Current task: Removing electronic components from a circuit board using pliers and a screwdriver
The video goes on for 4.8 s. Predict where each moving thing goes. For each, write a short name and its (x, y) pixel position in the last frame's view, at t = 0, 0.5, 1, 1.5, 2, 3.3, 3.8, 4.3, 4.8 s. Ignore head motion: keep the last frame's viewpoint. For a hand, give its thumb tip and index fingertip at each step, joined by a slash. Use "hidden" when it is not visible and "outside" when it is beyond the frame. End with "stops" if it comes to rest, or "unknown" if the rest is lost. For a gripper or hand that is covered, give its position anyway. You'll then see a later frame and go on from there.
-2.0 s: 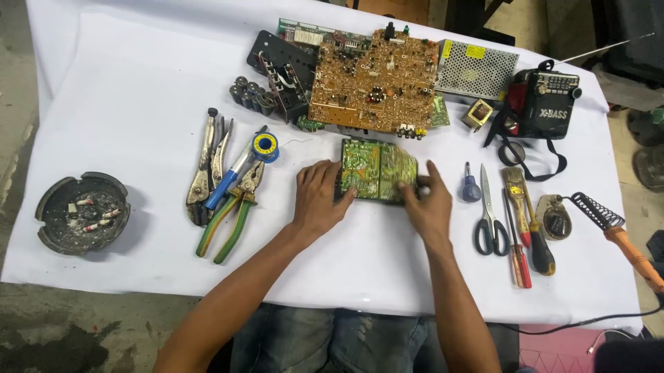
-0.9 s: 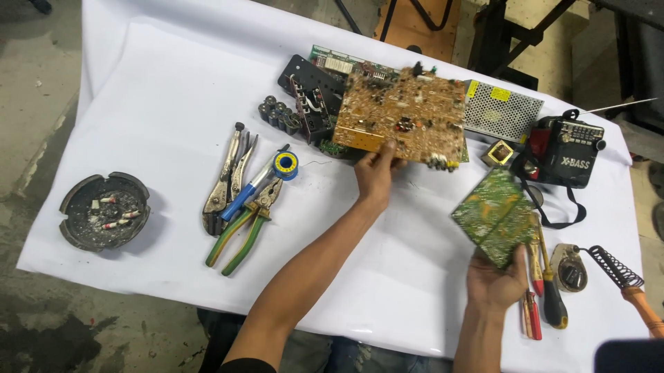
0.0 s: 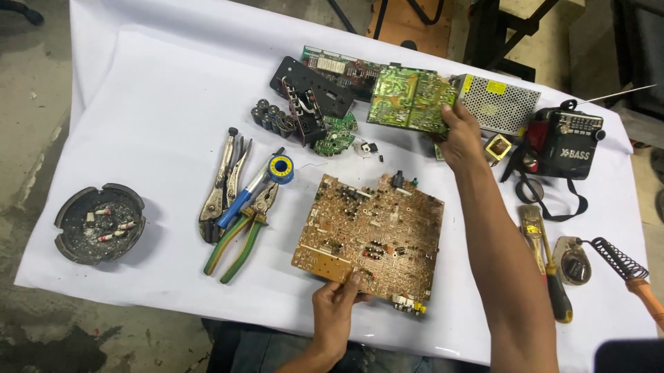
rectangular green circuit board: (413, 99) (404, 101) (399, 109) stops
large brown circuit board: (371, 240) (380, 239) (379, 237) (379, 237) (379, 237) (389, 226) (394, 218) stops
rounded light green circuit board: (336, 135) (336, 135) (336, 135) (329, 133) (329, 132) (354, 101) stops
left hand: (357, 279)/(363, 290) (373, 287)/(376, 293) (377, 295)/(364, 267) (375, 291)/(357, 254) (371, 287)/(356, 252) (373, 277)/(367, 249) (374, 264)/(364, 233) (375, 267)/(362, 228) (374, 266)/(359, 226)
right hand: (443, 109)/(455, 101) (421, 107)/(435, 108) (418, 113)/(439, 88) (332, 156)/(327, 114) (334, 160)/(322, 112) (413, 265)/(438, 235) (463, 239)/(480, 224) (474, 228)/(496, 218) (472, 231)/(491, 216)

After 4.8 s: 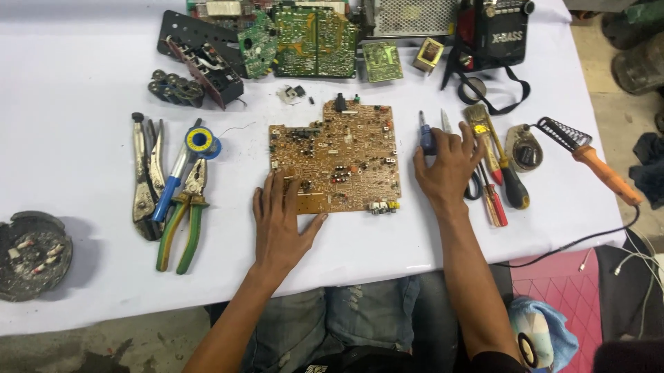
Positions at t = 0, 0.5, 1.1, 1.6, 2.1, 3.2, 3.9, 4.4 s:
long red-handled screwdriver: (492, 193) (492, 193) (492, 193) (497, 189) (507, 192) (452, 150) (451, 153) (449, 155)
left hand: (326, 216)/(299, 181) (316, 188)/(292, 155) (321, 189)/(292, 154) (287, 211)/(260, 181) (236, 218)/(212, 203) (213, 211)/(154, 201) (194, 218)/(161, 202) (212, 214)/(175, 198)
right hand: (420, 151)/(433, 131) (420, 155)/(433, 132) (416, 153)/(430, 130) (458, 171)/(476, 150) (501, 206)/(514, 187) (477, 159)/(473, 146) (472, 164)/(472, 143) (470, 163)/(472, 142)

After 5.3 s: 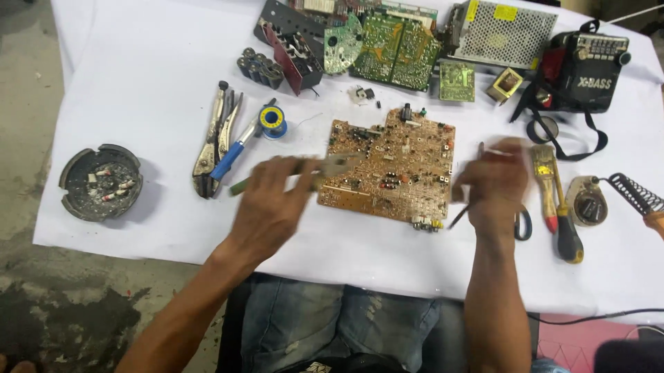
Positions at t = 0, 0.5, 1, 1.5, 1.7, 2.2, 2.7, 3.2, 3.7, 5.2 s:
green and yellow handled pliers: (299, 174) (333, 144) (316, 131) (333, 152) (329, 150) (320, 145) (317, 147) (318, 142) (320, 146) (328, 159)
long red-handled screwdriver: (488, 176) (411, 174) (493, 155) (484, 151) (486, 151) (530, 110) (543, 147) (531, 191) (514, 197) (512, 205)
left hand: (310, 184)/(315, 162) (353, 161)/(378, 146) (306, 103)/(342, 114) (350, 137)/(356, 137) (350, 140)/(354, 136) (332, 133)/(341, 134) (314, 141)/(329, 138) (319, 130)/(329, 130) (325, 134)/(333, 136) (357, 148)/(355, 148)
right hand: (497, 158)/(484, 146) (397, 173)/(391, 151) (494, 114)/(467, 133) (477, 125)/(471, 128) (454, 146)/(469, 134) (560, 102)/(555, 90) (584, 141)/(581, 130) (577, 196)/(573, 177) (551, 203)/(548, 187) (512, 205)/(561, 193)

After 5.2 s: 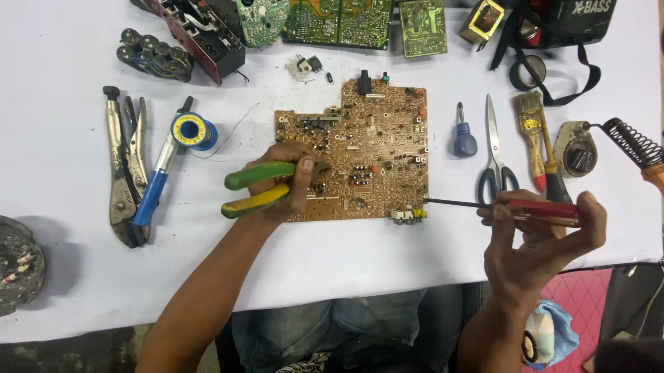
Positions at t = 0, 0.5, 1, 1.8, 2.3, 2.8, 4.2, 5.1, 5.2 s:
green and yellow handled pliers: (274, 184) (271, 178) (274, 183) (270, 192) (270, 193) (274, 185) (277, 182) (291, 188) (289, 182)
long red-handled screwdriver: (508, 208) (496, 215) (493, 225) (488, 230) (480, 220) (488, 225) (487, 76) (493, 82) (493, 79)
left hand: (309, 161)/(307, 160) (305, 161)/(307, 157) (307, 163)/(306, 161) (303, 173)/(303, 173) (305, 172)/(307, 177) (309, 169)/(309, 166) (315, 169)/(317, 159) (329, 164)/(326, 163) (328, 161)/(324, 157)
right hand: (507, 202)/(573, 199) (496, 208)/(556, 215) (495, 217)/(554, 229) (506, 234)/(562, 221) (518, 227)/(565, 205) (497, 224)/(552, 215) (505, 65)/(552, 44) (518, 65)/(559, 51) (525, 71)/(567, 43)

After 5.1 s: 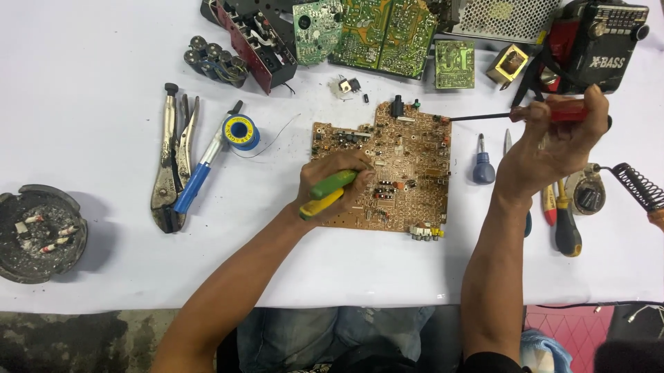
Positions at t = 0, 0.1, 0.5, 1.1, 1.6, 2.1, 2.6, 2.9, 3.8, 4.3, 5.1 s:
green and yellow handled pliers: (332, 191) (330, 185) (330, 185) (332, 185) (332, 189) (329, 182) (328, 183) (332, 188) (326, 183) (325, 179) (332, 172)
left hand: (371, 172)/(367, 171) (370, 170)/(366, 166) (370, 171)/(367, 168) (370, 167)/(367, 168) (371, 174)/(368, 175) (365, 165)/(360, 164) (368, 167)/(363, 167) (368, 169)/(364, 169) (363, 162)/(360, 163) (361, 163)/(361, 154) (371, 166)/(366, 151)
right hand: (550, 101)/(592, 93) (556, 108)/(600, 87) (567, 108)/(609, 92) (556, 106)/(596, 91) (564, 113)/(588, 93) (569, 114)/(599, 90) (560, 104)/(603, 86) (559, 105)/(598, 84) (564, 103)/(608, 81) (536, 99)/(595, 79) (542, 97)/(597, 83)

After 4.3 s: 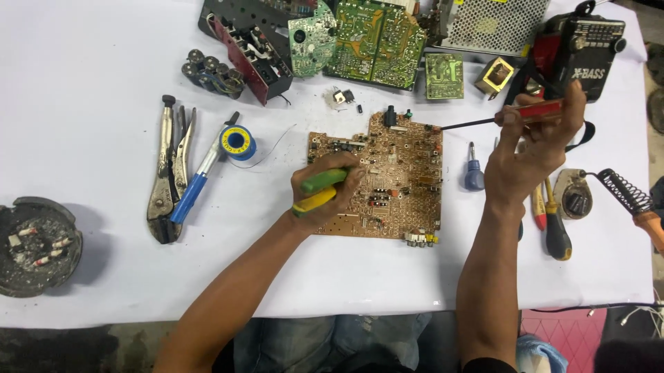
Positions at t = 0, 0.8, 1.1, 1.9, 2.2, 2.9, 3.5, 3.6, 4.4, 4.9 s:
long red-handled screwdriver: (506, 117) (509, 120) (508, 120) (476, 130) (467, 129) stops
right hand: (522, 109)/(574, 91) (527, 108)/(577, 95) (528, 112)/(576, 95) (492, 120)/(536, 93) (469, 123)/(522, 94) (499, 125)/(536, 94) (488, 115)/(526, 97) (494, 118)/(533, 97) (490, 120)/(525, 101) (467, 122)/(524, 103)

